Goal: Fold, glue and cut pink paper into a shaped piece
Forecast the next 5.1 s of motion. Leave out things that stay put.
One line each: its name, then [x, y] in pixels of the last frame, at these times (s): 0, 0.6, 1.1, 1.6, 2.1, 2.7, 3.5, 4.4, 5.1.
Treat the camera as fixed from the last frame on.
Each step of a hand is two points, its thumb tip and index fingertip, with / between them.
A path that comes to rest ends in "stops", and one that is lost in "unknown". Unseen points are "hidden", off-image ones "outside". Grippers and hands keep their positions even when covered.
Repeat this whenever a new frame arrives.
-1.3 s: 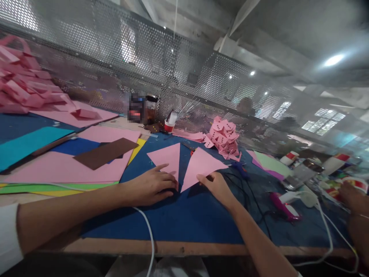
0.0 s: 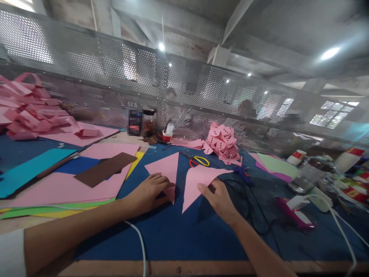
pink paper triangle: [165, 168] [172, 166] [155, 149] [97, 162] [86, 170] stops
pink paper triangle: [197, 180] [200, 179] [205, 176] [205, 178] [196, 199] [190, 190] [183, 192] stops
left hand: [171, 197]/[176, 188] [167, 174]/[170, 171] [133, 134]/[130, 128] [87, 138]/[77, 139] [141, 171]/[140, 145] [162, 190]/[170, 190] [170, 203]/[171, 203] [172, 203]/[166, 205] [179, 206]/[177, 205]
right hand: [198, 184]/[196, 184] [202, 181]/[199, 181] [207, 180]/[204, 177] [207, 183]/[203, 180] [201, 200]/[191, 196] [201, 193]/[205, 196] [191, 207]/[192, 206] stops

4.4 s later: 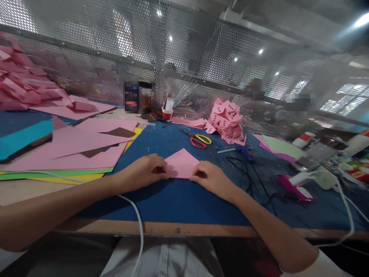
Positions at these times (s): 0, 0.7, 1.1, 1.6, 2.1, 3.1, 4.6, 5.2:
left hand: [171, 174]/[164, 176] [178, 178]/[175, 177] [178, 174]/[173, 177] [177, 175]/[173, 177] [181, 177]/[187, 180] stops
right hand: [190, 178]/[193, 179] [191, 179]/[194, 180] [190, 177]/[194, 179] [191, 177]/[195, 179] [190, 178]/[195, 180] [199, 179]/[199, 180] [211, 179]/[209, 179] [213, 179]/[212, 180]

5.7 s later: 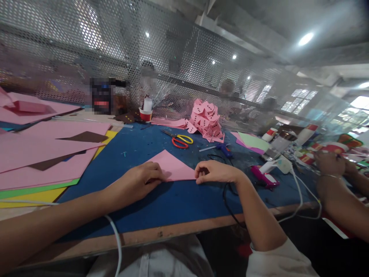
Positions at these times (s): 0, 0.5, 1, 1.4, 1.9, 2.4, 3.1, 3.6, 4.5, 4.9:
right hand: [196, 182]/[195, 178] [197, 178]/[196, 178] [199, 178]/[197, 178] [199, 178]/[198, 178] [199, 179]/[198, 178] [175, 179]/[178, 179] [180, 179]/[181, 180] [183, 179]/[184, 179] [187, 181]/[187, 180] [189, 179]/[188, 180]

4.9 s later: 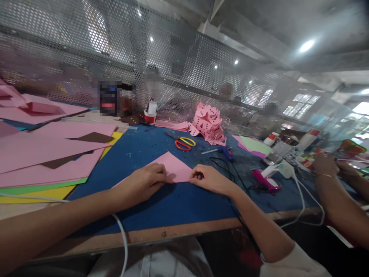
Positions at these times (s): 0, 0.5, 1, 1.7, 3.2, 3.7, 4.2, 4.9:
left hand: [164, 181]/[173, 183] [165, 181]/[174, 183] [164, 181]/[173, 184] [164, 180]/[173, 183] [164, 181]/[173, 184] [163, 181]/[170, 182] [154, 178]/[155, 181] [149, 178]/[148, 181]
right hand: [191, 181]/[191, 182] [194, 181]/[193, 182] [199, 180]/[199, 181] [203, 179]/[203, 180] [199, 173]/[197, 170] [172, 182]/[172, 181] [174, 182]/[177, 181] [174, 180]/[176, 180]

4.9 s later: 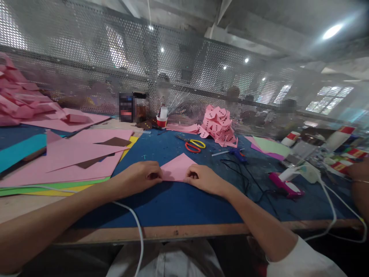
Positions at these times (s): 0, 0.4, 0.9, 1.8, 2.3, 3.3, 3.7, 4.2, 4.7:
left hand: [161, 178]/[161, 181] [156, 179]/[156, 180] [154, 178]/[153, 179] [149, 178]/[149, 181] [149, 177]/[149, 180] [160, 180]/[159, 180] [162, 177]/[159, 178] stops
right hand: [185, 180]/[187, 181] [185, 180]/[188, 181] [186, 180]/[187, 181] [186, 180]/[188, 181] [186, 180]/[188, 181] [185, 180]/[187, 181] [185, 180]/[189, 181] [173, 179]/[175, 179] [175, 178]/[176, 180]

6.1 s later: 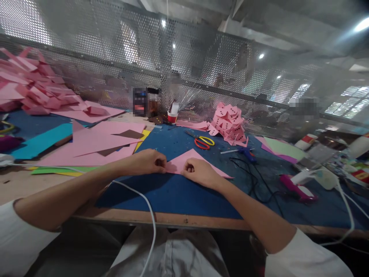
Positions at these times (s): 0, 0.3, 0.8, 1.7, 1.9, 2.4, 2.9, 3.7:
left hand: [165, 170]/[163, 171] [164, 170]/[161, 171] [163, 170]/[159, 170] [166, 170]/[166, 169] [167, 170]/[164, 170] [170, 168]/[169, 169] [172, 170]/[172, 171] [183, 171]/[184, 171]

